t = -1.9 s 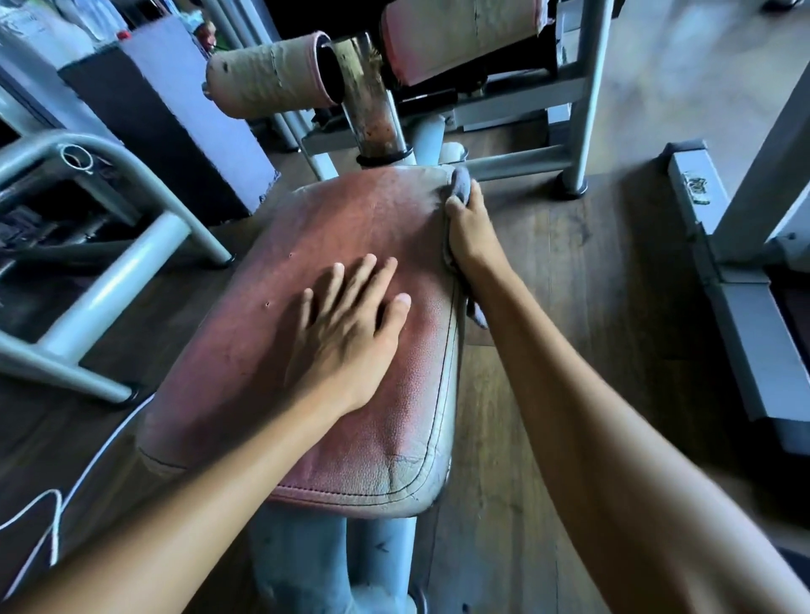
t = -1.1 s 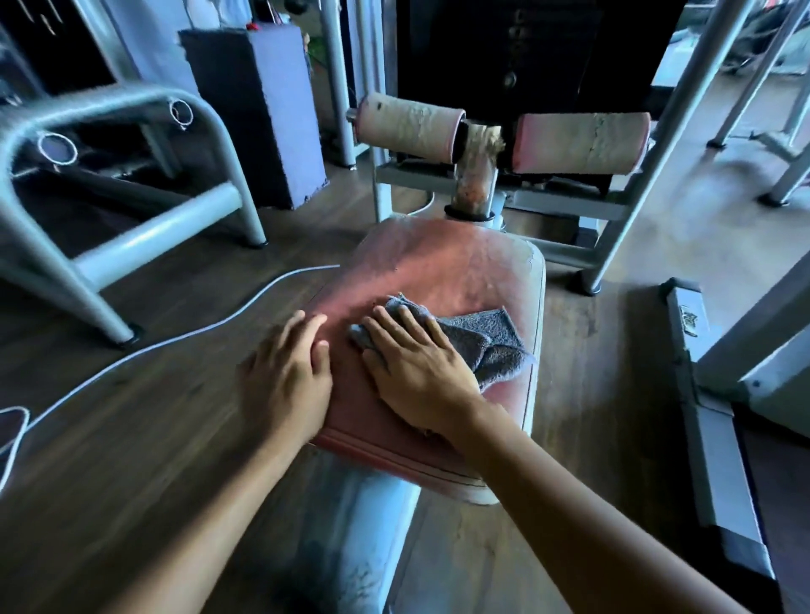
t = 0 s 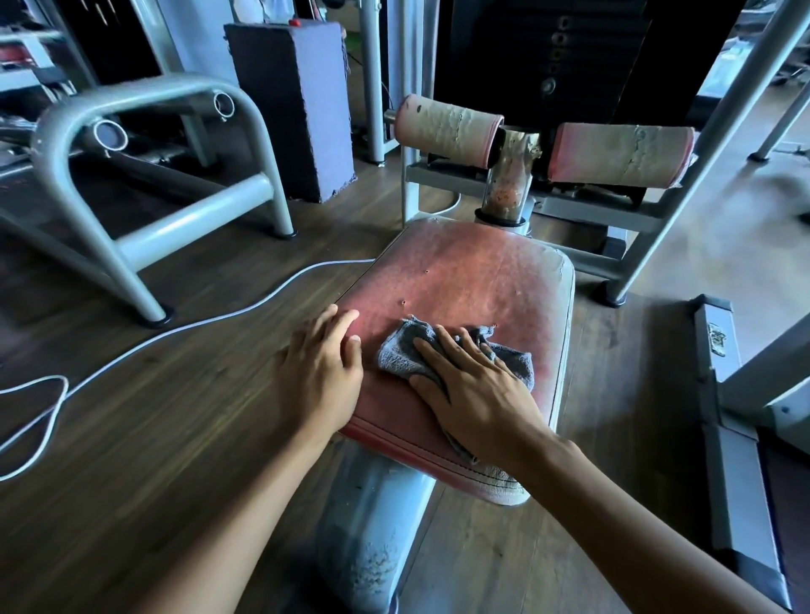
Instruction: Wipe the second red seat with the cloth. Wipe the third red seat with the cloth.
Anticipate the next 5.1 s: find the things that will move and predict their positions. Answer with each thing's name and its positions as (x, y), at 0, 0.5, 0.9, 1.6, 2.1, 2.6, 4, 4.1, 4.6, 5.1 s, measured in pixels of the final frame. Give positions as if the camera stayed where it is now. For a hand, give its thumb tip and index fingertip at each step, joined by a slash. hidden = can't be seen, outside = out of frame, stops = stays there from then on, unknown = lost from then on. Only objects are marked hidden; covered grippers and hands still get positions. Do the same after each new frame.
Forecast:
grey cleaning cloth: (437, 352) (351, 279) hidden hidden hidden outside outside outside outside outside
left hand: (352, 340)/(353, 317) (238, 352)/(251, 337) unknown
right hand: (412, 373)/(416, 329) (362, 296)/(343, 267) unknown

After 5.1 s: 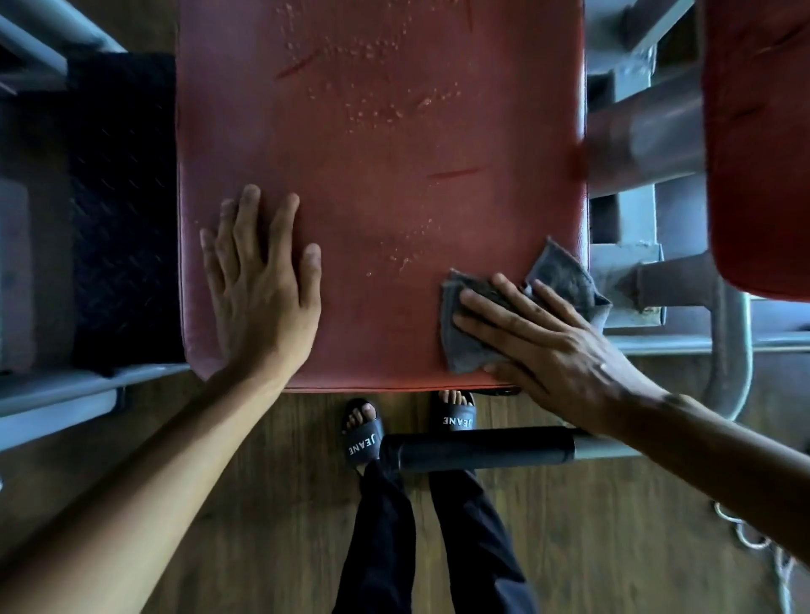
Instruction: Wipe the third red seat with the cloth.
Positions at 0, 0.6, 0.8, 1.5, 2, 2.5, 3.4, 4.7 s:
grey cleaning cloth: (516, 308) (501, 275) (508, 259) (469, 277) (488, 225) (463, 172) (440, 175) (442, 146)
left hand: (307, 245)/(280, 195) (307, 245)/(280, 194) (306, 245)/(279, 194) (306, 246)/(280, 194) (302, 236)/(284, 194) (281, 130)/(259, 91) (282, 132)/(259, 93) (284, 129)/(260, 98)
right hand: (488, 357)/(465, 308) (450, 314)/(440, 261) (501, 291)/(496, 240) (445, 311)/(444, 254) (461, 258)/(463, 207) (425, 189)/(439, 137) (421, 201)/(431, 148) (426, 172)/(428, 123)

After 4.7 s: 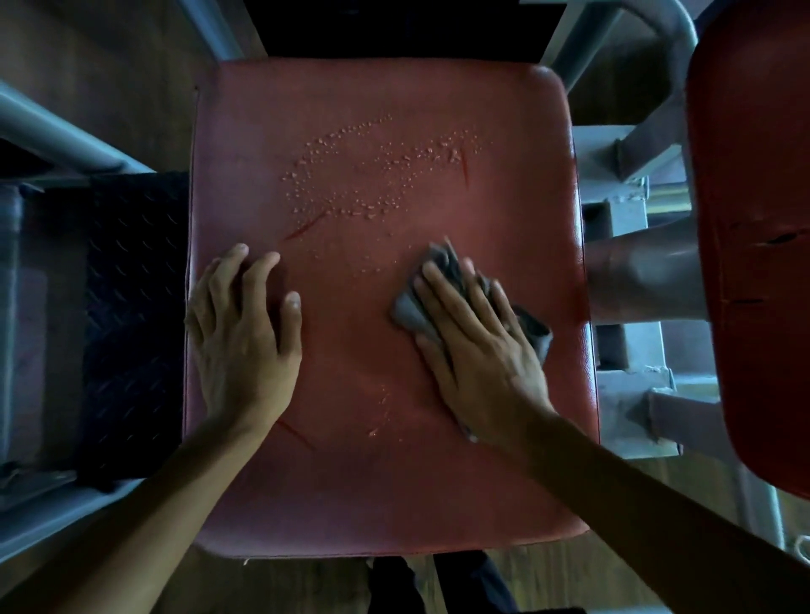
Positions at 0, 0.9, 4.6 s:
grey cleaning cloth: (443, 301) (463, 198) (326, 194)
left hand: (288, 294)/(266, 261) (314, 205)/(286, 158) (371, 190)/(368, 138)
right hand: (428, 328)/(429, 278) (436, 219)/(445, 174) (467, 161)/(491, 117)

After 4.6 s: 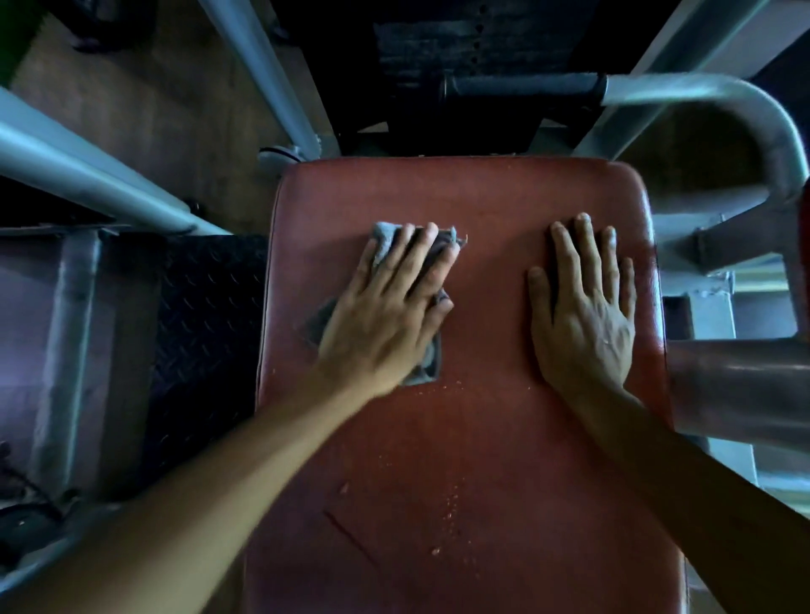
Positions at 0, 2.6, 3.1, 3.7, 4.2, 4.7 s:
grey cleaning cloth: (395, 291) hidden (366, 580) (285, 541) (296, 389) (344, 584)

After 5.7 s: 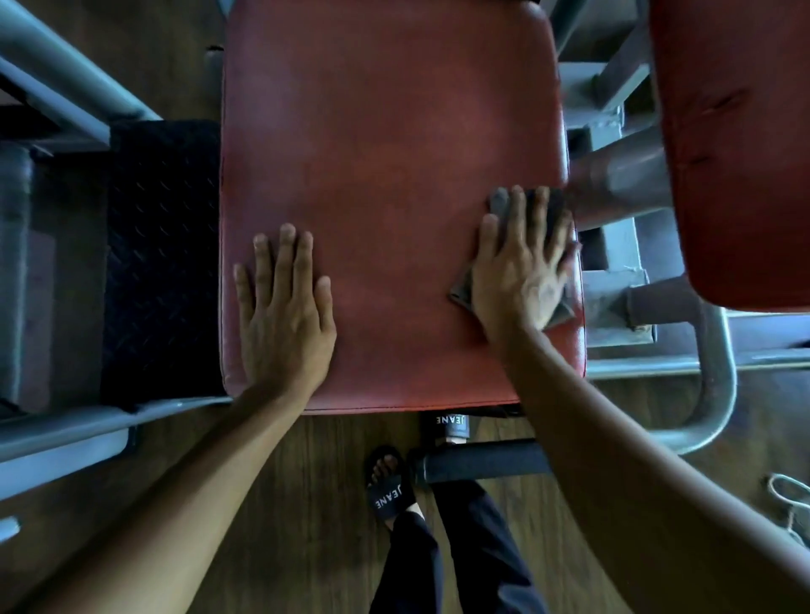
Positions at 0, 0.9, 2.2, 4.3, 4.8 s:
grey cleaning cloth: (519, 251) (565, 316) (565, 193) hidden hidden
left hand: (319, 279)/(296, 236) (325, 274)/(303, 233) (422, 74)/(410, 30) unknown
right hand: (492, 221)/(519, 189) (558, 302)/(583, 262) (539, 144)/(578, 150) unknown

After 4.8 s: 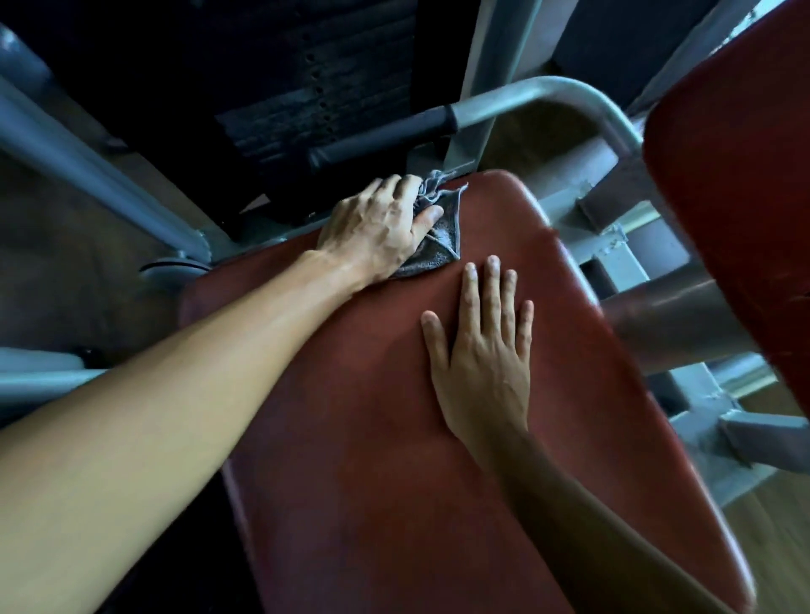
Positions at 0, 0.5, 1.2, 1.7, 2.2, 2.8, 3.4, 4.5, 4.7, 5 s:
grey cleaning cloth: hidden (294, 278) (231, 281) (220, 338) (217, 339) (224, 421) (258, 492) (253, 430) (296, 536) (281, 518)

